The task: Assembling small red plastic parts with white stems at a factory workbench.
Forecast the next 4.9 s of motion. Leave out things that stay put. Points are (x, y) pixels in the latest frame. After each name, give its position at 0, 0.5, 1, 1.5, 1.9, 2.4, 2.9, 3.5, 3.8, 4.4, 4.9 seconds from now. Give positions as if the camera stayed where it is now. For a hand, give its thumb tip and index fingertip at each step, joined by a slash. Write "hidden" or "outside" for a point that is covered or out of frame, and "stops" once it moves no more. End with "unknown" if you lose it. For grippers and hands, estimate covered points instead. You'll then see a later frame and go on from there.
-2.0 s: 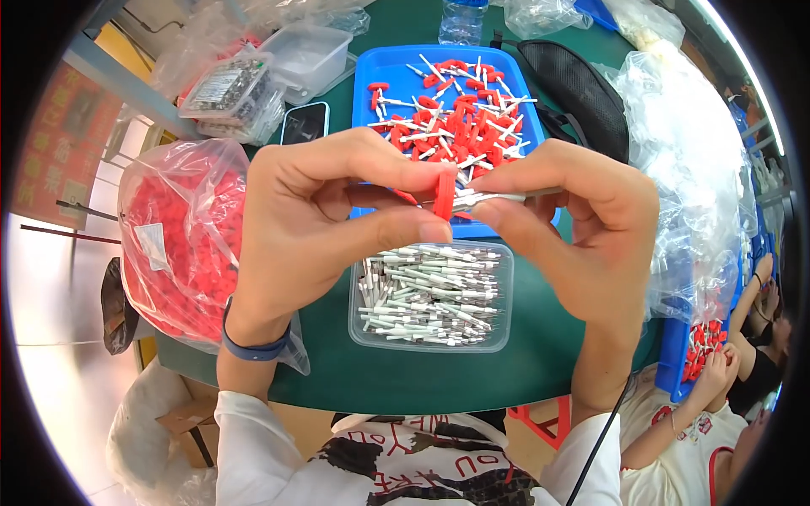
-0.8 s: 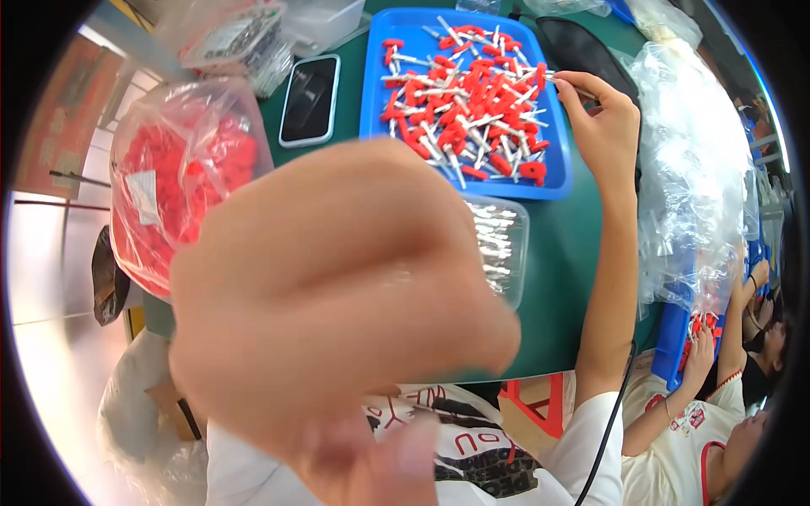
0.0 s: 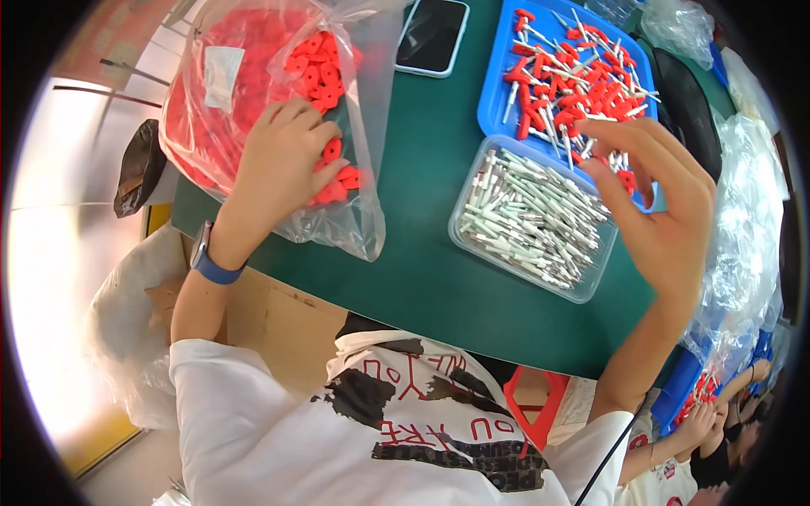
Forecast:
red plastic cap: hidden (307, 122) (564, 57) (594, 2) (594, 34) (622, 91) (628, 105) (616, 92) (605, 87) (618, 92) hidden
white stem with metal tip: hidden hidden hidden (566, 166) (685, 143) (694, 138) (680, 137) (643, 114) (638, 114) (647, 105) hidden
left hand: (330, 152)/(330, 136) (301, 134)/(316, 110) (540, 72)/(583, 29) (596, 34)/outside (606, 58)/(619, 30) (619, 99)/(630, 63) (616, 112)/(630, 75) (601, 110)/(620, 70) (597, 101)/(610, 70) outside (332, 179)/(333, 168)
right hand: (605, 159)/(597, 127) (543, 203)/(549, 196) (514, 207)/(497, 197) (599, 168)/(599, 155) (668, 130)/(673, 123) (703, 123)/(679, 121) (671, 126)/(665, 116) (639, 121)/(638, 109) (626, 110)/(628, 100) (639, 102)/(645, 93) (567, 198)/(570, 178)

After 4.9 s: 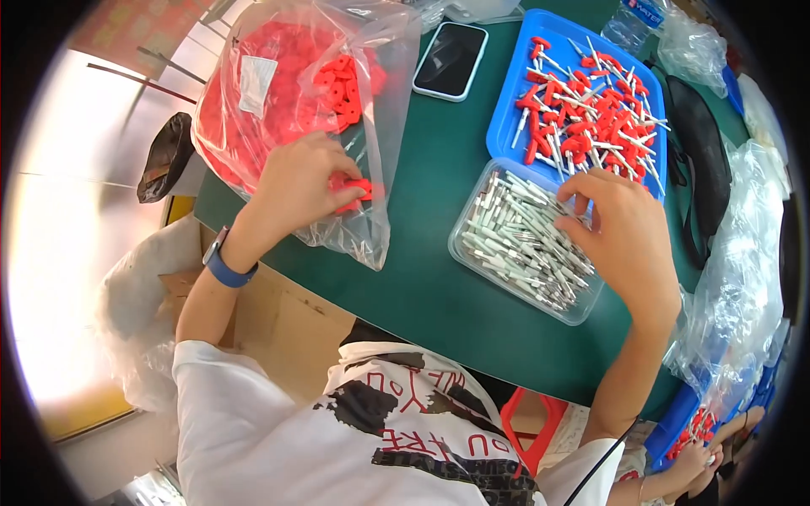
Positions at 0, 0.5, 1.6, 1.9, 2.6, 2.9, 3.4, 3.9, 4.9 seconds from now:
red plastic cap: (356, 188) (316, 131) (615, 89) (633, 105) (626, 114) (622, 112) (624, 118) (613, 116) (615, 116)
white stem with metal tip: hidden (570, 182) (687, 147) (672, 153) (657, 146) (658, 140) (648, 137) (641, 135) hidden
left hand: (350, 187)/(352, 177) (305, 126)/(321, 117) (603, 109)/(624, 42) (615, 129)/(629, 53) (609, 131)/(625, 55) (606, 124)/(620, 70) (605, 131)/(626, 86) (601, 134)/(612, 95) (352, 144)/(348, 143)
right hand: (571, 221)/(574, 200) (579, 199)/(584, 184) (690, 160)/(695, 127) (670, 163)/(678, 132) (655, 161)/(661, 130) (655, 157)/(666, 126) (647, 158)/(651, 122) (638, 147)/(646, 128) (602, 133)/(611, 125)

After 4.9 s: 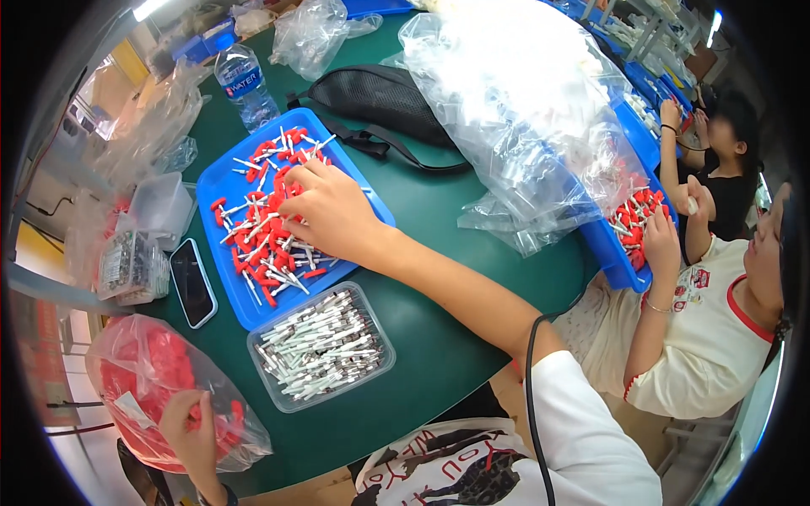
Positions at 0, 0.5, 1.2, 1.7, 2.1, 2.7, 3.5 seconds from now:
red plastic cap: hidden hidden hidden hidden (136, 398) (201, 260) (205, 245)
white stem with metal tip: hidden hidden hidden hidden (209, 343) (248, 239) (257, 230)
left hand: (200, 400)/(199, 402) (203, 401)/(193, 387) (178, 375)/(168, 370) (179, 388)/(170, 387) (144, 397)/(130, 385) (184, 267)/(200, 233) (197, 263)/(205, 220)
right hand: (290, 224)/(288, 212) (293, 348)/(292, 344) (307, 358)/(301, 353) (269, 354)/(269, 334) (236, 316)/(219, 308) (266, 239)/(234, 228) (261, 241)/(244, 221)

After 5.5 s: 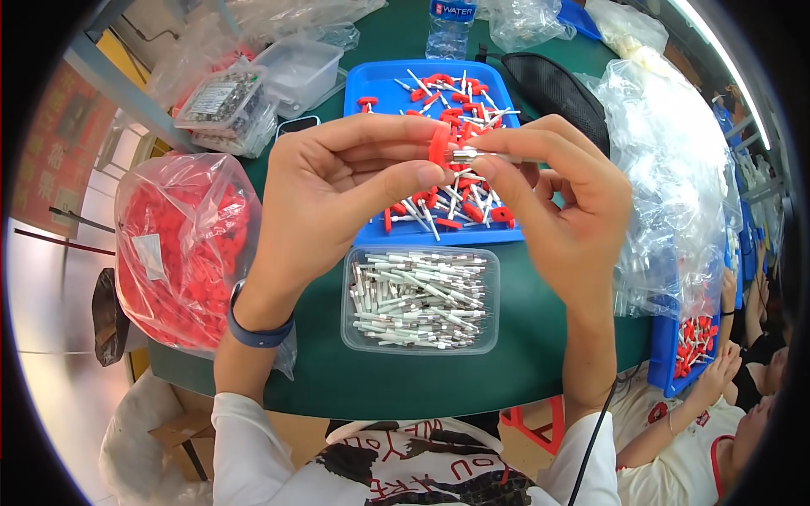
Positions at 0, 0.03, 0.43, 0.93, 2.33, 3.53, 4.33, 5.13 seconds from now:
red plastic cap: hidden hidden hidden hidden hidden (315, 159) (365, 83) (461, 164)
left hand: (432, 171)/(436, 127) (430, 171)/(434, 126) (435, 176)/(437, 132) (436, 188)/(434, 147) (232, 294)/(233, 279) (254, 197)/(255, 89) (356, 134)/(348, 65) (449, 200)/(454, 137)
right hand: (492, 161)/(487, 141) (490, 163)/(483, 144) (485, 171)/(482, 148) (480, 180)/(477, 157) (456, 158)/(449, 132) (431, 275)/(446, 259) (499, 175)/(507, 167) (524, 174)/(509, 147)

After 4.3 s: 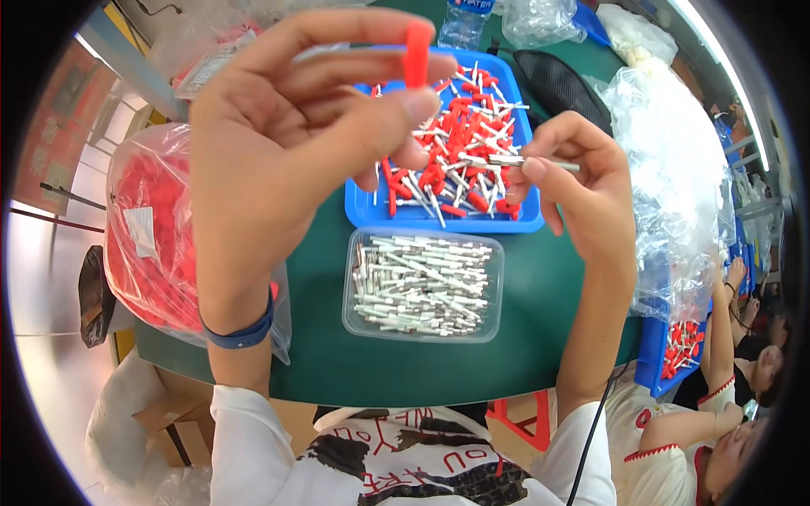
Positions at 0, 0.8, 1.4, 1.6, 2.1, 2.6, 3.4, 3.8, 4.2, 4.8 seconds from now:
red plastic cap: (416, 56) (495, 148) (487, 145) (484, 140) (479, 150) (478, 139) (491, 132) hidden hidden hidden
white stem with metal tip: (534, 162) (545, 161) (541, 157) (533, 158) (508, 158) (499, 149) (514, 128) hidden hidden hidden
red plastic cap: hidden hidden hidden hidden hidden hidden (275, 291) (274, 290) (231, 275) (203, 262)
left hand: (406, 104)/(396, 37) (482, 182)/(488, 122) (482, 163)/(483, 130) (476, 165)/(480, 129) (471, 173)/(476, 139) (470, 159)/(472, 125) (223, 234)/(223, 218) (268, 282)/(254, 265) (235, 274)/(222, 262) (207, 264)/(213, 242)
right hand: (524, 164)/(531, 158) (552, 166)/(541, 138) (536, 165)/(531, 145) (531, 165)/(526, 145) (524, 166)/(518, 146) (516, 160)/(512, 139) (509, 131)/(516, 114) (465, 209)/(462, 195) (420, 262)/(425, 255) (412, 274)/(405, 266)

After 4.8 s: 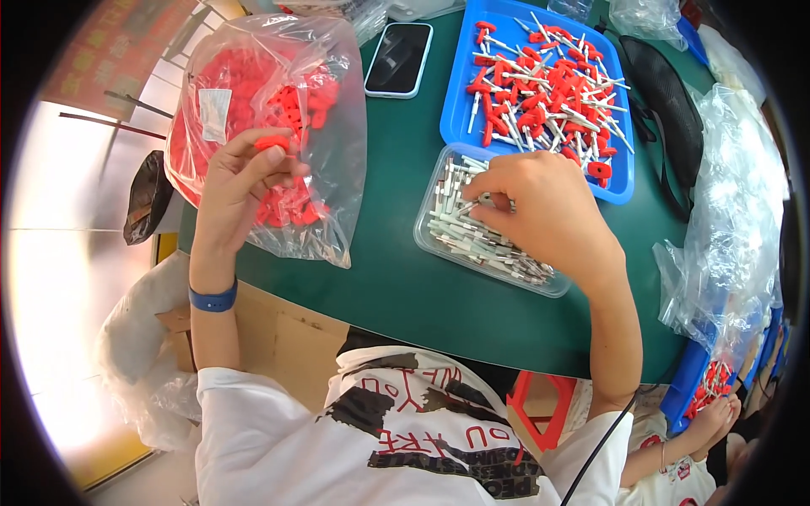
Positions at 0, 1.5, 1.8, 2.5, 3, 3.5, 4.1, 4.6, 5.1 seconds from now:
red plastic cap: (271, 144) (581, 56) (575, 62) (580, 78) (586, 66) (574, 67) (588, 68) (593, 61) (573, 82)
white stem with metal tip: (487, 200) (628, 86) (603, 97) (622, 109) (632, 93) (597, 87) (596, 91) (626, 103) (598, 94)
left hand: (273, 152)/(285, 134) (558, 45)/(573, 48) (543, 36)/(565, 53) (560, 61)/(574, 65) (563, 56)/(575, 58) (558, 58)/(574, 59) (566, 71)/(572, 65) (578, 76)/(577, 61) (524, 48)/(526, 9)
right hand: (490, 207)/(484, 196) (618, 105)/(614, 65) (598, 119)/(609, 78) (601, 104)/(602, 83) (611, 91)/(614, 70) (604, 93)/(598, 65) (602, 95)/(592, 86) (603, 97)/(606, 77) (589, 102)/(588, 90)

